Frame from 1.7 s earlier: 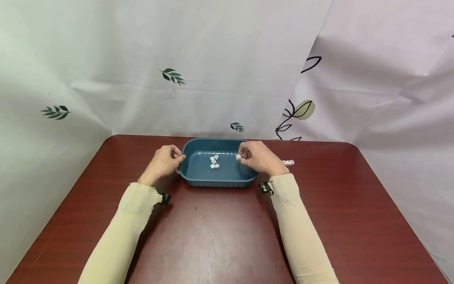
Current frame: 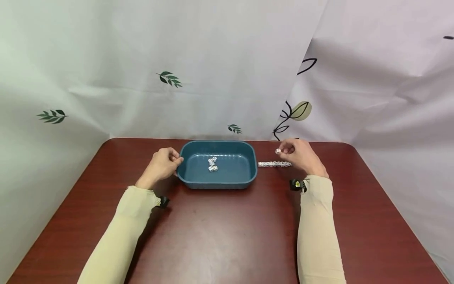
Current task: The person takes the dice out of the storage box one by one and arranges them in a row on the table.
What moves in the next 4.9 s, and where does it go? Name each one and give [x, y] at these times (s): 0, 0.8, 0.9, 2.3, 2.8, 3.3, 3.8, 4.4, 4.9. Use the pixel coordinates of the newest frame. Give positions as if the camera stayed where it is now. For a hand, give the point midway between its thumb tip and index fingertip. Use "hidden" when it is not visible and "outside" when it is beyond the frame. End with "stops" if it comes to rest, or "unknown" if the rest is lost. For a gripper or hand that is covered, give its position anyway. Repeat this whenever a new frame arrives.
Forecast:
small white die: [278, 151] [294, 156] [294, 157] [292, 163] stops
right hand: [279, 155] [294, 159] [295, 159] [290, 164] [291, 166] [290, 166] [290, 162] [276, 154] [258, 153]

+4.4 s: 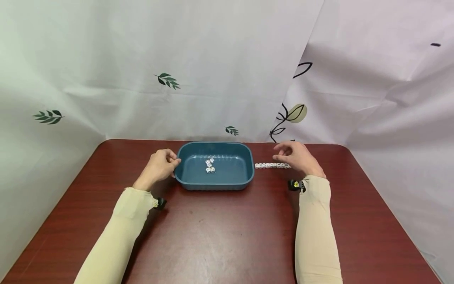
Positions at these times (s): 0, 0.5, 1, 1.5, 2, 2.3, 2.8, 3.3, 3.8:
right hand: [273, 156] [255, 155] [235, 158] [218, 165] [210, 169] [209, 171] [208, 173] [212, 171] [215, 170]

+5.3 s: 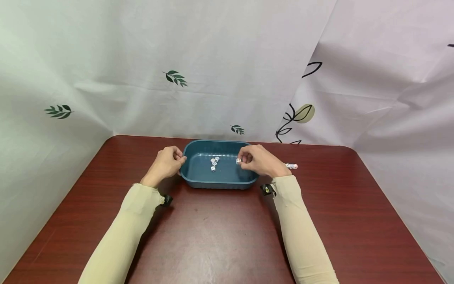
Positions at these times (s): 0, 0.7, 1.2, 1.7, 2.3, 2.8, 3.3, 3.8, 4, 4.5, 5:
small white die: [238, 161] [249, 157] [259, 155] [267, 154] [279, 154] [289, 155] [297, 157] [302, 162] [301, 165] stops
right hand: [237, 164] [248, 161] [258, 159] [266, 158] [279, 157] [290, 158] [296, 159] [301, 165] stops

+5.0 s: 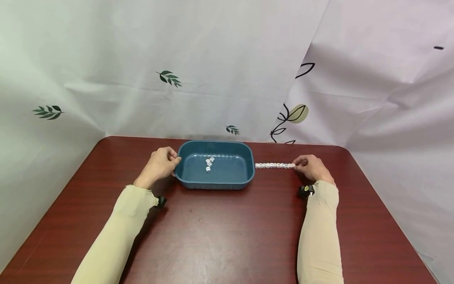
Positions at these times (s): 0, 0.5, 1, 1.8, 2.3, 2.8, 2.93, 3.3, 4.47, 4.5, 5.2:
small white die: [208, 169] [208, 169] [208, 169] [208, 169] [208, 169] [208, 169] [208, 169] [208, 169] [210, 171] [210, 172] [219, 170]
right hand: [294, 167] [291, 161] [278, 154] [246, 151] [225, 156] [212, 167] [210, 171] [206, 173] [205, 175] [205, 175] [215, 172]

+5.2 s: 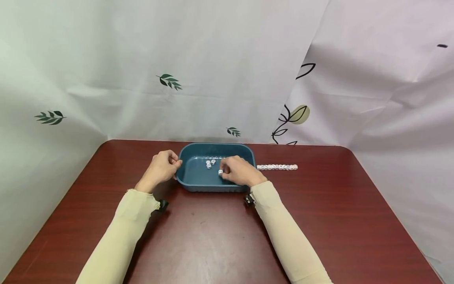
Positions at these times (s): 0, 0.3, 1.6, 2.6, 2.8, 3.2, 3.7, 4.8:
small white die: [221, 172] [226, 169] [241, 161] [256, 155] [259, 154] [267, 153] [277, 153] [291, 154]
right hand: [216, 175] [222, 172] [238, 165] [256, 158] [259, 157] [267, 156] [278, 156] [293, 158]

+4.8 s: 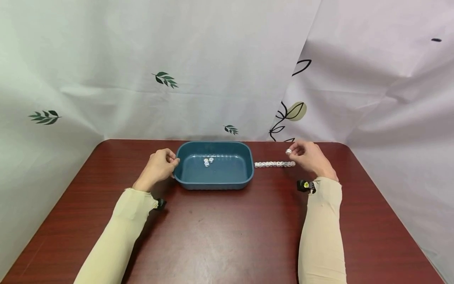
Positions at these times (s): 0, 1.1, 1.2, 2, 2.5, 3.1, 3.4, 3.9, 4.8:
small white die: [289, 151] [299, 154] [300, 155] [300, 159] [297, 162] [296, 163] hidden hidden [297, 163]
right hand: [290, 155] [300, 158] [301, 159] [300, 163] [298, 164] [296, 164] [293, 160] [277, 153] [234, 151]

